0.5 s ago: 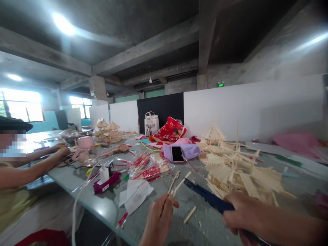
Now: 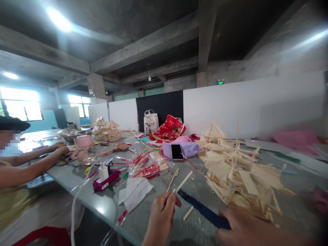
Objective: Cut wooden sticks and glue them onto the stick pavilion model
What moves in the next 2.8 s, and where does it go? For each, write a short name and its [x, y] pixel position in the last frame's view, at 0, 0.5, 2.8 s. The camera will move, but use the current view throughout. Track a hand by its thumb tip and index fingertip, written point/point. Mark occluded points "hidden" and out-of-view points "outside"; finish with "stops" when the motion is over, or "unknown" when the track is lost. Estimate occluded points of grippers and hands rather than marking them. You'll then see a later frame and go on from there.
dark blue cutting pliers: [204, 210] [201, 207] outside
wooden stick piece: [183, 182] [190, 189] [193, 202]
left hand: [176, 192]/[180, 207] [178, 198]/[183, 212] outside
right hand: [224, 242]/[225, 237] [219, 231]/[224, 240] outside

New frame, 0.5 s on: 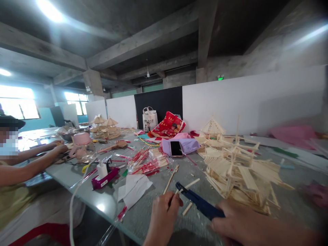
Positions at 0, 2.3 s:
dark blue cutting pliers: [201, 204] [307, 245]
wooden stick piece: [190, 185] [193, 198]
left hand: [177, 195]/[183, 208] outside
right hand: [219, 227]/[224, 236] outside

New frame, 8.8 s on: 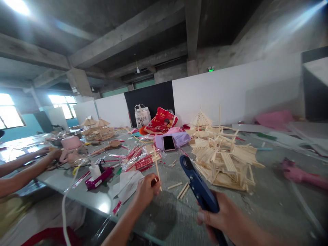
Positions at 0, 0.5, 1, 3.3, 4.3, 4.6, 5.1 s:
dark blue cutting pliers: [200, 189] [194, 183] [191, 178] hidden [193, 200] [190, 198] [187, 196]
long wooden stick: [157, 168] [154, 164] [166, 167] [181, 179] [180, 181] [177, 180] [176, 179]
short wooden stick: hidden hidden [174, 190] hidden [174, 209] [172, 207] [170, 206]
left hand: [161, 181]/[161, 186] [170, 184]/[169, 187] [181, 192]/[180, 198] [174, 204]/[174, 213] [181, 205]/[177, 208] [179, 203]/[174, 207] [177, 203]/[173, 207]
right hand: [200, 213]/[199, 207] [190, 207]/[190, 198] [181, 203]/[185, 196] unknown

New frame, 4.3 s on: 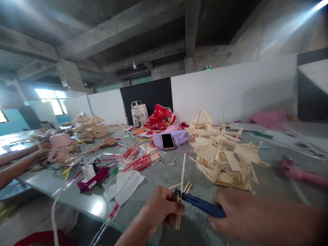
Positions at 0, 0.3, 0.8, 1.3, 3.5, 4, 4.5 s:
dark blue cutting pliers: [202, 204] [200, 203] [198, 202] [191, 195] [131, 169] [137, 174] [137, 174]
long wooden stick: [182, 182] [180, 181] [178, 180] [174, 176] hidden hidden hidden
short wooden stick: [178, 212] [175, 210] [173, 209] [169, 203] hidden [128, 185] [149, 182]
left hand: [185, 207]/[180, 211] [183, 206]/[177, 210] [181, 206]/[176, 210] [176, 199]/[172, 203] unknown
right hand: [221, 224]/[224, 226] [222, 231]/[228, 235] [218, 228]/[223, 228] [201, 207]/[208, 208] [130, 179]/[137, 167] unknown

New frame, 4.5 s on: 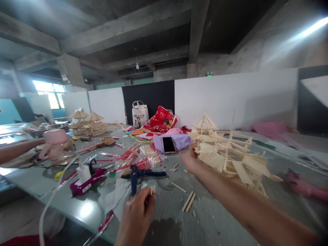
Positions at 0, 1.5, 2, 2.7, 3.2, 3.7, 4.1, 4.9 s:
wooden stick piece: [178, 187] [178, 187] [178, 187] [178, 187] [178, 187] [178, 187] [185, 194] [190, 198]
short wooden stick: [152, 191] hidden hidden [179, 177] [185, 181] [187, 188] [183, 180] [189, 186]
left hand: [156, 196]/[153, 205] [191, 163]/[187, 169] [192, 183]/[187, 188] [184, 168]/[181, 176] [193, 195]/[189, 192] [192, 204]/[191, 203] [189, 194]/[188, 194] [195, 200]/[193, 198]

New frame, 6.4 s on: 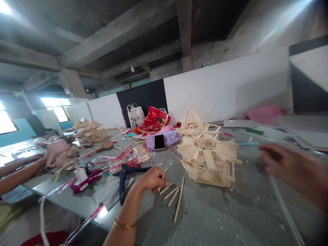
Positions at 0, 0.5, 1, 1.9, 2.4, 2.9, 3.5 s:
pink hot glue gun: [270, 168] [270, 168] [286, 166] outside hidden hidden [284, 170]
short wooden stick: [162, 179] [178, 180] [212, 182] [235, 187] [237, 190] [236, 189] [210, 186]
left hand: [170, 183]/[165, 185] [183, 179]/[184, 181] [219, 180]/[216, 192] [234, 196]/[237, 205] [236, 199]/[239, 208] [241, 200]/[240, 212] [214, 180]/[213, 190]
right hand: [265, 155]/[262, 151] [271, 150]/[266, 146] [284, 164]/[290, 166] outside unknown

